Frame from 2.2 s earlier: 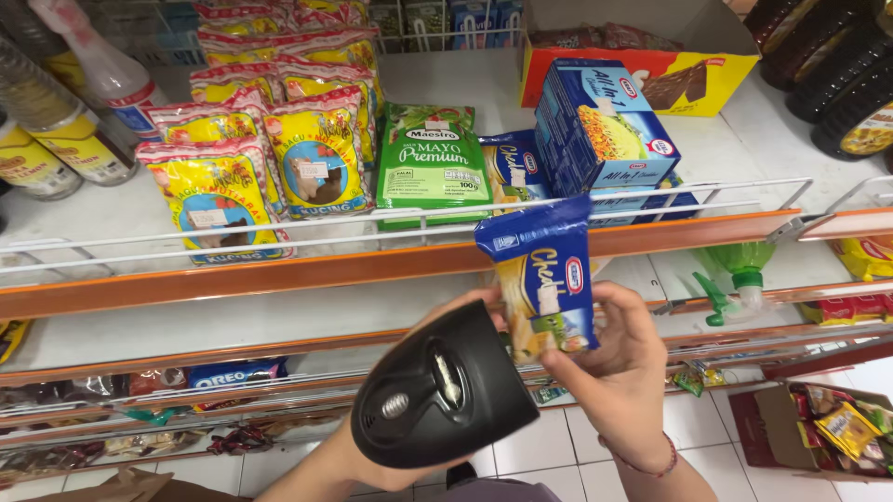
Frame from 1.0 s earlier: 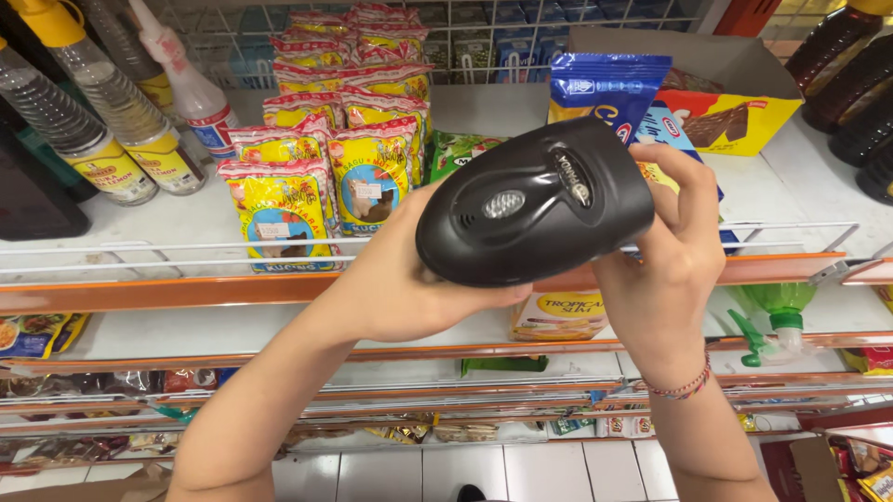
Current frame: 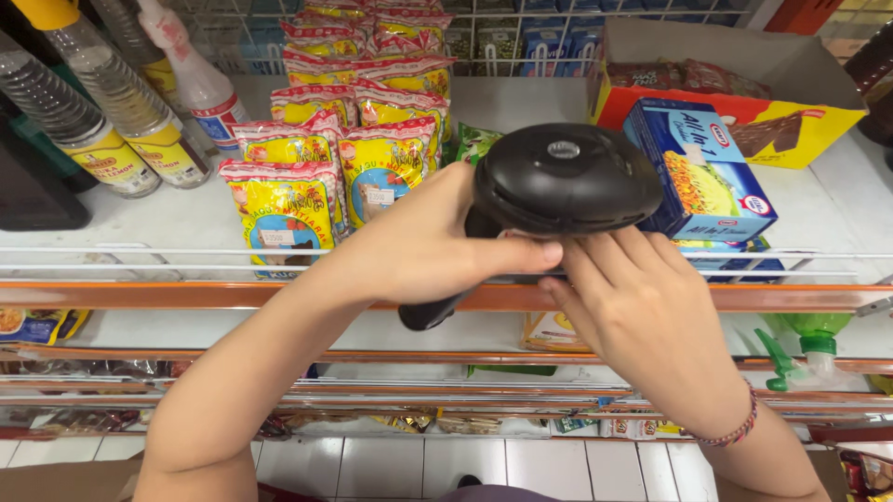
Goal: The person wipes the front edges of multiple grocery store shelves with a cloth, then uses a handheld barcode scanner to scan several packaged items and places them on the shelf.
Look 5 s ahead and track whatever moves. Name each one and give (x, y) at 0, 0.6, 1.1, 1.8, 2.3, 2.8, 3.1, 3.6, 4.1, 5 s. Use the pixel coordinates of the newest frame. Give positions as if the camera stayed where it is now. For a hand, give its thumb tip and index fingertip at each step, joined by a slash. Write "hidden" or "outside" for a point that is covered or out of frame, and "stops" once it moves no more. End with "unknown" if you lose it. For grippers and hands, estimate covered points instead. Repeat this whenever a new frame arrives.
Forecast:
black handheld barcode scanner: (558, 188) (508, 222) (490, 230) (447, 216) (287, 466) outside outside outside outside outside
left hand: (551, 262)/(556, 230) (486, 295)/(458, 271) (459, 306)/(461, 277) (440, 326)/(445, 263) outside/(308, 463) outside outside outside outside outside
right hand: (554, 291)/(566, 241) (583, 272)/(598, 267) (565, 271)/(567, 247) (545, 288)/(556, 253) (395, 461)/(392, 449) outside outside outside/(133, 501) outside outside

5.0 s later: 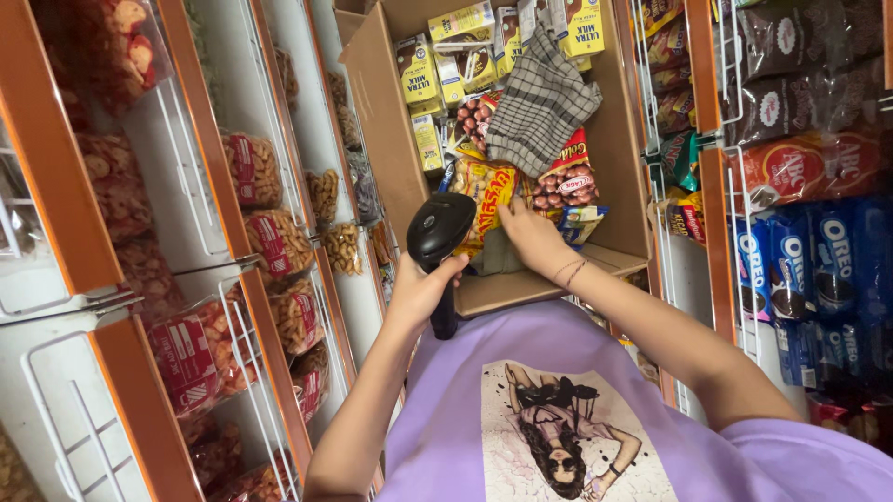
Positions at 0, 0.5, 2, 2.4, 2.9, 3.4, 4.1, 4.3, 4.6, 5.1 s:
black handheld barcode scanner: (440, 237) (445, 237) (459, 223) (473, 221) (520, 240) (628, 429) outside outside outside outside
blue Kraft cheddar packet: (580, 223) (580, 223) hidden hidden (606, 239) (693, 350) outside outside outside outside
olive green cloth: (500, 254) (512, 189) (442, 114) stops
left hand: (464, 260)/(458, 255) (468, 262)/(460, 256) (481, 248)/(472, 242) (496, 258)/(487, 225) (522, 293)/(534, 243) (594, 451)/(663, 400) outside/(712, 489) outside outside outside
right hand: (518, 234)/(508, 211) (524, 181)/(516, 157) (540, 232)/(537, 218) (562, 239)/(563, 225) (631, 241)/(635, 221) (718, 332)/(663, 284) outside/(793, 460) outside outside outside

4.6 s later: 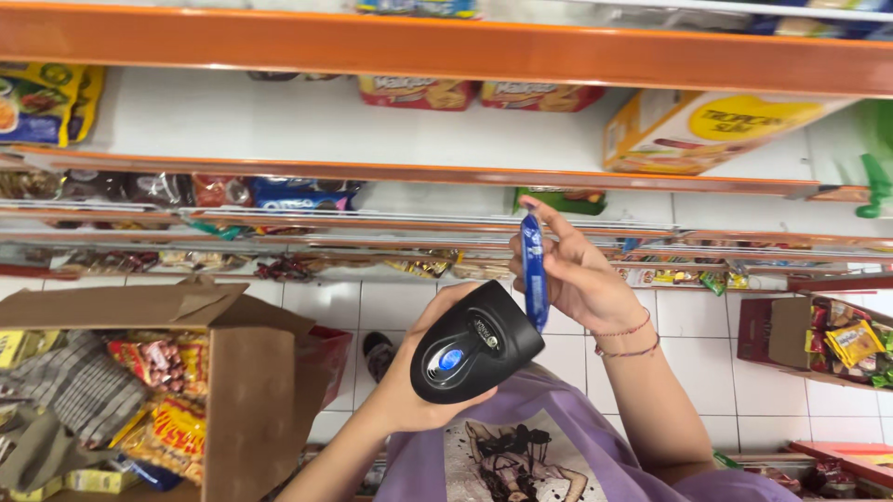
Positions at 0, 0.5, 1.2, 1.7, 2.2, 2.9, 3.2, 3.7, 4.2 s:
black handheld barcode scanner: (474, 343) (572, 311) (625, 213) (821, 122) outside outside outside outside (414, 272)
blue Kraft cheddar packet: (533, 271) (662, 236) (653, 253) outside outside outside outside outside hidden
left hand: (496, 390)/(492, 331) (595, 367)/(582, 250) (618, 282)/(653, 203) (755, 216)/(888, 42) outside outside outside outside (452, 301)/(444, 286)
right hand: (549, 262)/(522, 200) (661, 261)/(707, 189) (648, 279)/(653, 243) outside outside outside outside outside (504, 254)/(503, 238)

